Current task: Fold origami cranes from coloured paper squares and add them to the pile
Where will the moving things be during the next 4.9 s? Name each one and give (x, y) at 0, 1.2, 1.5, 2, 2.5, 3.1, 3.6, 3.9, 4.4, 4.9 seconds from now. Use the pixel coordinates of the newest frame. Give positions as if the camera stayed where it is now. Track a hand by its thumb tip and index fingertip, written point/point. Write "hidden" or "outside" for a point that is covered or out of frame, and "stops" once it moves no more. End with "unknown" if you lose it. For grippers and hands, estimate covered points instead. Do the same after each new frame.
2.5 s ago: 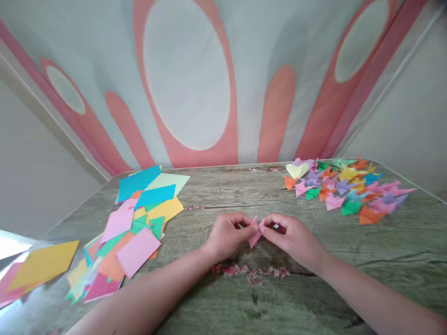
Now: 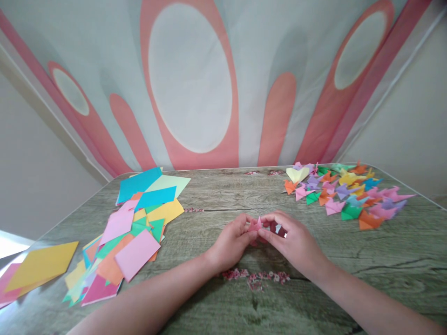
pink origami crane: (256, 226) (256, 237) (255, 235) (255, 234) (254, 235) (257, 236) (258, 234) stops
left hand: (263, 230)/(260, 230) (260, 231)/(259, 237) (259, 229)/(257, 237) (259, 228)/(256, 235) (259, 229)/(255, 236) (259, 229)/(255, 241) (262, 228)/(256, 235) (264, 228)/(258, 235) (262, 229)/(253, 232) (263, 227)/(256, 235)
right hand: (262, 229)/(262, 227) (265, 227)/(264, 232) (264, 227)/(264, 232) (265, 228)/(264, 232) (262, 232)/(259, 235) (263, 235)/(262, 241) (262, 232)/(263, 242) (263, 229)/(263, 239) (263, 230)/(265, 238) (259, 232)/(260, 242)

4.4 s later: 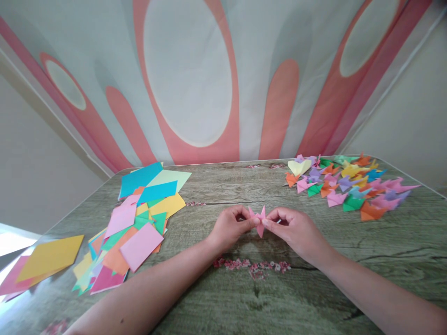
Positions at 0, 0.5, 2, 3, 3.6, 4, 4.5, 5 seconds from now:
pink origami crane: (260, 223) (259, 223) (259, 227) (256, 233) (255, 236) stops
left hand: (263, 220)/(254, 224) (264, 219)/(257, 227) (261, 221)/(256, 227) (264, 225)/(258, 232) (268, 229)/(260, 233) (268, 230)/(260, 231) (265, 229)/(260, 232) (265, 227)/(259, 230)
right hand: (264, 221)/(265, 230) (260, 224)/(260, 234) (259, 227)/(262, 237) (265, 220)/(261, 220) (265, 224)/(263, 224) (266, 226)/(263, 226) stops

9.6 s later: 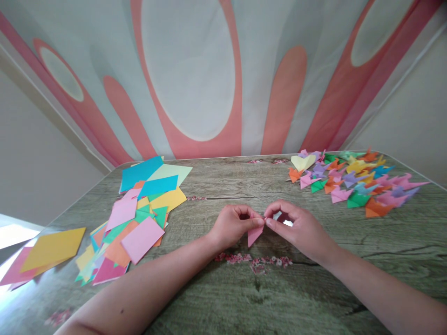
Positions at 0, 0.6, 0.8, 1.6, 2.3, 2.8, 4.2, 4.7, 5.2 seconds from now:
pink origami crane: (254, 232) (255, 231) (256, 231) (254, 226) (254, 225) (253, 224) (252, 215) (250, 217) (253, 223)
left hand: (267, 223)/(261, 225) (268, 221)/(262, 224) (267, 220)/(262, 224) (264, 214)/(260, 219) stops

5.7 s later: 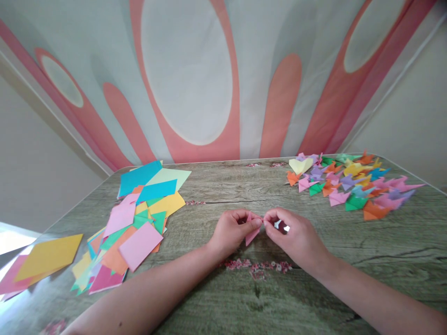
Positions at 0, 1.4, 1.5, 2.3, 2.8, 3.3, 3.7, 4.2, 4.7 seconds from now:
pink origami crane: (252, 230) (250, 231) (250, 231) (253, 221) (257, 216) (257, 221) (258, 221) (259, 217) (260, 214)
left hand: (265, 221)/(259, 229) (263, 221)/(257, 226) (263, 221)/(258, 226) (264, 218)/(259, 219) (264, 217)/(257, 225) (264, 219)/(258, 225) (264, 217)/(256, 224) (258, 215)/(259, 216) (258, 216)/(258, 211)
right hand: (268, 224)/(268, 227) (264, 221)/(262, 228) (264, 222)/(262, 229) (265, 218)/(262, 222) (269, 213)/(267, 220) (264, 220)/(263, 227) (264, 219)/(264, 227) (266, 215)/(261, 214) (266, 218)/(261, 213)

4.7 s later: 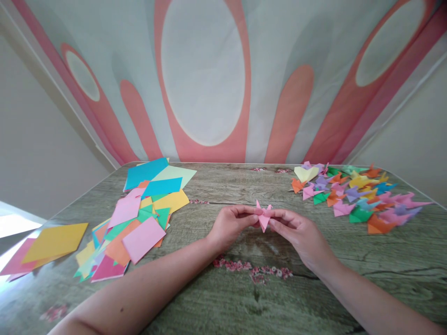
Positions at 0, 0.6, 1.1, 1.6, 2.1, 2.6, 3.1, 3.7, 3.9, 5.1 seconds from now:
left hand: (262, 219)/(262, 214) (266, 218)/(261, 222) (268, 221)/(259, 225) (268, 221)/(256, 220) (264, 219)/(266, 221) (267, 219)/(264, 226) (260, 220)/(263, 219) (264, 219)/(262, 217) (263, 216)/(261, 218) (266, 219)/(260, 223)
right hand: (270, 221)/(265, 216) (269, 219)/(267, 223) (267, 221)/(269, 227) (268, 221)/(282, 224) (270, 220)/(262, 218) (268, 222)/(262, 219) (272, 221)/(264, 217) (271, 219)/(266, 217) (271, 218)/(266, 218) (269, 218)/(265, 222)

